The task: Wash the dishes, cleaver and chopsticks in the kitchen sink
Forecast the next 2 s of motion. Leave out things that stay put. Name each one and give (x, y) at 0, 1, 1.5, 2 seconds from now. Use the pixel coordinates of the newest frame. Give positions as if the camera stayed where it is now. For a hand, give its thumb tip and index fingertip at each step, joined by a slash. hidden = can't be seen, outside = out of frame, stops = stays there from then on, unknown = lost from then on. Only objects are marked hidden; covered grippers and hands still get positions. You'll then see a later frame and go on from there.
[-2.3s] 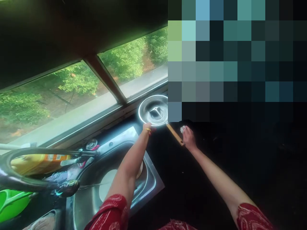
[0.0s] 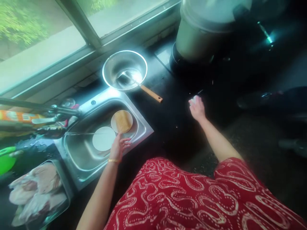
crumpled white tissue: (194, 100) (184, 92) (165, 129) (95, 188)
left hand: (120, 135)/(123, 133) (101, 180)/(104, 173) (106, 186)/(111, 179) outside
right hand: (190, 106)/(189, 101) (185, 94)/(182, 92) (165, 134)/(163, 129) (97, 194)/(95, 185)

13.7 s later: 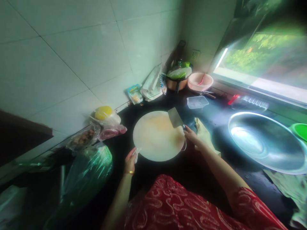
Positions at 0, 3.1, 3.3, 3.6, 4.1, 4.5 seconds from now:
cleaver: (176, 118) (161, 124) (168, 119) (159, 130) (167, 123) (152, 131)
right hand: (183, 132)/(185, 126) (176, 138)/(173, 129) (182, 133)/(180, 125) (180, 138)/(176, 129) (181, 136)/(179, 128) (171, 135)/(166, 127)

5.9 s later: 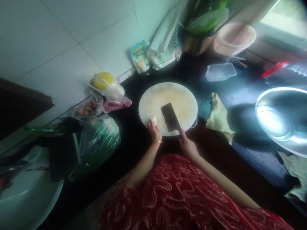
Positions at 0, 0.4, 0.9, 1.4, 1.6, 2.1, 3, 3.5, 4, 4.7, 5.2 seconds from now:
crumpled white tissue: (153, 121) (158, 121) outside outside outside outside outside outside outside outside outside
cleaver: (170, 118) (164, 123) outside outside outside outside outside outside outside outside outside
left hand: (154, 126)/(152, 118) (157, 123)/(153, 117) outside outside outside outside outside outside outside outside outside
right hand: (180, 141)/(181, 130) (172, 147)/(174, 135) outside outside outside outside outside outside outside outside outside

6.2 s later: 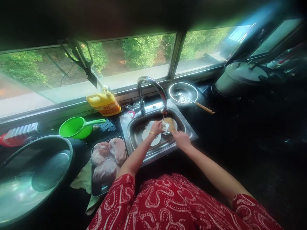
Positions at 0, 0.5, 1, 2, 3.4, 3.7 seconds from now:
crumpled white tissue: (163, 125) (159, 122) (153, 126) (171, 129) (130, 130) (64, 211)
cleaver: (166, 128) (166, 128) (165, 130) (166, 125) (163, 149) (125, 173)
left hand: (161, 124)/(163, 121) (158, 124)/(159, 123) (154, 125)/(155, 125) (170, 129)/(170, 128) (130, 126)/(128, 130) (68, 214)/(65, 202)
right hand: (176, 136)/(172, 132) (182, 137)/(176, 132) (182, 141)/(176, 135) (177, 142)/(179, 140) (172, 180)/(176, 163) (143, 214)/(145, 188)

